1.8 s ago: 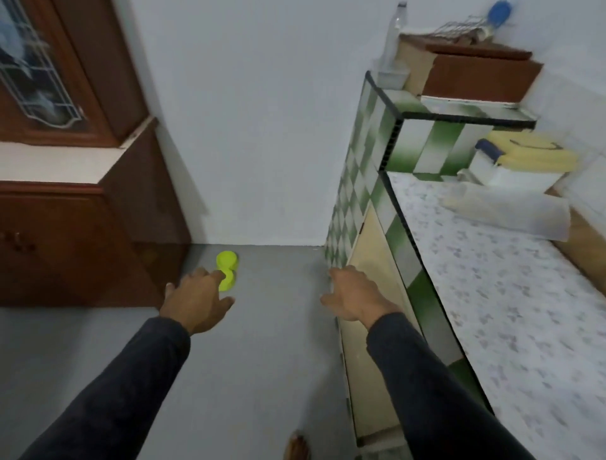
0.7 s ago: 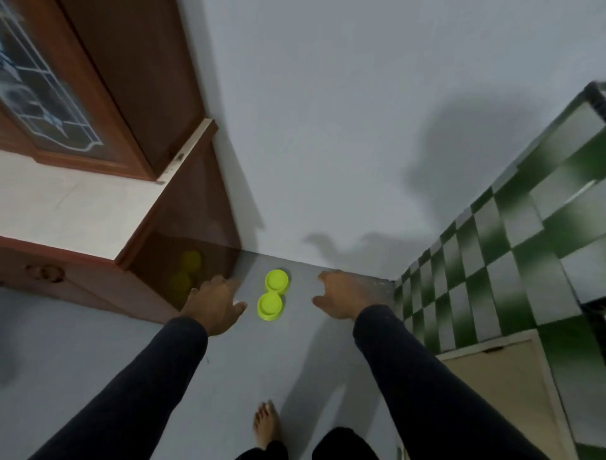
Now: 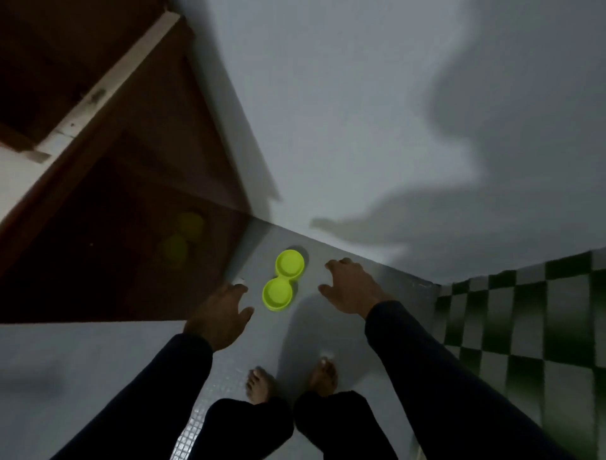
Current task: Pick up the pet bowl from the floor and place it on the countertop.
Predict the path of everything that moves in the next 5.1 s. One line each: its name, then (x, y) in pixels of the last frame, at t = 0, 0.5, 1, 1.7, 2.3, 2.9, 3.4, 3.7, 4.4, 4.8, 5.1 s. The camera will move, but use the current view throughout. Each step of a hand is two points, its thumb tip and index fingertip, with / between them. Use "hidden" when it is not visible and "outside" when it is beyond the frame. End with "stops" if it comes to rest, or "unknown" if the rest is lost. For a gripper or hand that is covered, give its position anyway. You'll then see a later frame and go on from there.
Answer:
lime green double pet bowl: (284, 279) (284, 279) (284, 279) (284, 279) (284, 281) (285, 285) (286, 282) (291, 277) (308, 265) (338, 245) (375, 213)
left hand: (251, 306)/(244, 287) (261, 298)/(254, 284) (265, 297)/(257, 287) (268, 297)/(263, 289) (258, 291)/(259, 283) (260, 275)/(258, 270) (258, 272)/(259, 269) (259, 268)/(259, 265) (259, 248)/(266, 247) (266, 210)/(271, 212) (282, 157)/(285, 170)
right hand: (320, 286)/(330, 269) (304, 277)/(312, 264) (297, 271)/(306, 260) (301, 266)/(305, 260) (304, 271)/(307, 259) (313, 272)/(310, 271) (316, 270)/(313, 269) (323, 265)/(320, 264) (359, 250)/(352, 247) (417, 224)/(407, 222) (505, 185)/(478, 186)

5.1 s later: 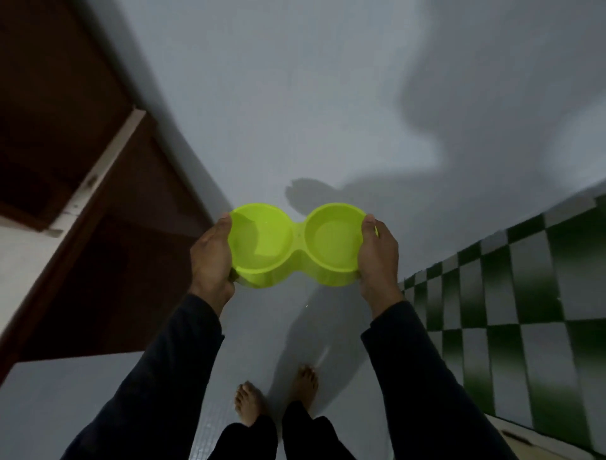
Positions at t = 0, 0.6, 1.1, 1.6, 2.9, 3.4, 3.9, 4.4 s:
lime green double pet bowl: (297, 242) (344, 167) (418, 188) (521, 417) hidden hidden hidden hidden
left hand: (230, 214)/(235, 220) (245, 109)/(250, 127) (313, 95)/(315, 101) (419, 233)/(410, 223) unknown
right hand: (371, 215)/(362, 215) (462, 140)/(442, 141) outside/(576, 195) outside unknown

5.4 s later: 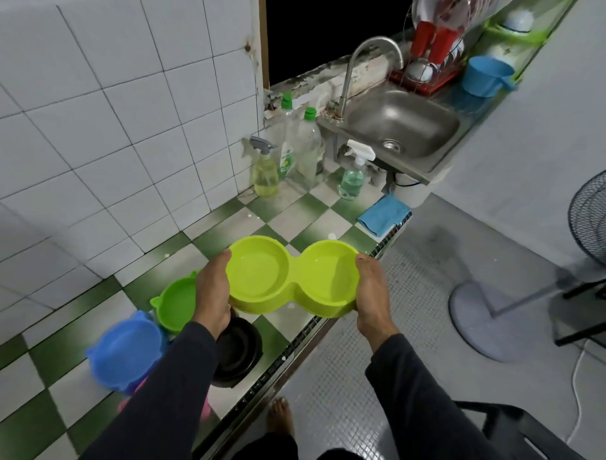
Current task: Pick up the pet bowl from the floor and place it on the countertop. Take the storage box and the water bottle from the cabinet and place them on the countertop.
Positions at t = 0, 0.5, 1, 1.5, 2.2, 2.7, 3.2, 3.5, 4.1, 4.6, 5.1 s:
lime green double pet bowl: (293, 275) (297, 258) (291, 259) stops
left hand: (229, 252)/(235, 254) (244, 233)/(246, 234) (242, 233)/(246, 233) (248, 237)/(254, 235) (253, 238)/(254, 228) (262, 240)/(247, 230) (256, 257)/(247, 247) (251, 254)/(240, 239) (229, 301)/(217, 288) (186, 452)/(166, 435) outside
right hand: (358, 256)/(351, 254) (353, 244)/(346, 244) (337, 263)/(335, 260) (332, 279)/(329, 271) (330, 283)/(330, 278) (329, 271)/(336, 270) (327, 261)/(337, 248) (322, 256)/(331, 239) (316, 274)/(316, 255) (300, 342)/(297, 315) outside

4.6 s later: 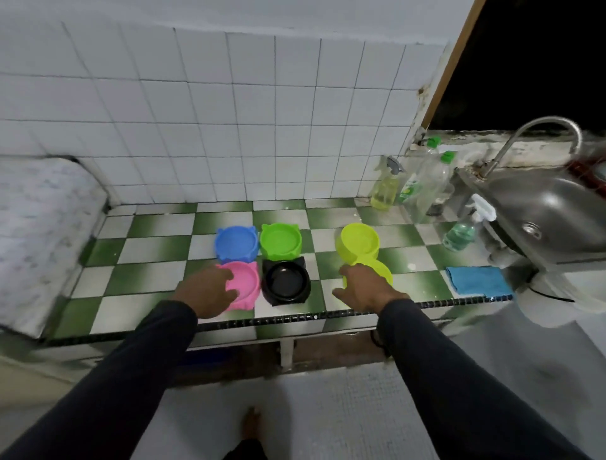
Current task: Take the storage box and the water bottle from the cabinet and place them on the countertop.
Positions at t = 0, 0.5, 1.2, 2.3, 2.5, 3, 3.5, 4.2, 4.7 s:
blue storage box with handle: (204, 359) (204, 359) (204, 359) (204, 359) (204, 359) (204, 359) (197, 348) (198, 347) (194, 361)
left hand: (237, 288)/(233, 277) (112, 340)/(110, 321) (34, 440)/(46, 424) (165, 405)/(162, 390) (171, 394)/(168, 380) (179, 364)/(176, 351) (186, 344)/(180, 331) (189, 340)/(182, 327) (184, 357)/(176, 342)
right hand: (334, 290)/(343, 277) (233, 326)/(247, 307) (134, 426)/(154, 402) (205, 405)/(216, 386) (209, 391)/(216, 376) (209, 355)/(221, 340) (210, 340)/(220, 325) (212, 340)/(221, 325) (209, 355)/(218, 338)

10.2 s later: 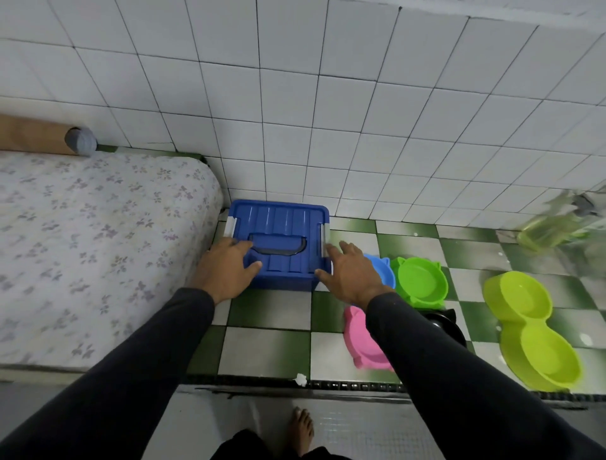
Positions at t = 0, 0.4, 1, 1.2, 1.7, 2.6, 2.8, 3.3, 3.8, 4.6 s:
clear water bottle with blue label: hidden hidden (337, 378) (337, 378) (337, 378) (337, 378) (337, 378) (337, 378) (336, 367) (336, 363)
left hand: (260, 262)/(248, 241) (254, 324)/(249, 295) outside/(260, 429) outside outside (324, 438)/(311, 408) (327, 427)/(310, 395) (330, 409)/(313, 375) (339, 386)/(323, 355) (343, 376)/(334, 350)
right hand: (318, 269)/(330, 245) (330, 328)/(344, 310) outside/(370, 456) outside outside (353, 429)/(355, 410) (347, 412)/(351, 391) (336, 380)/(348, 354) (330, 364)/(334, 346) (330, 361)/(334, 343)

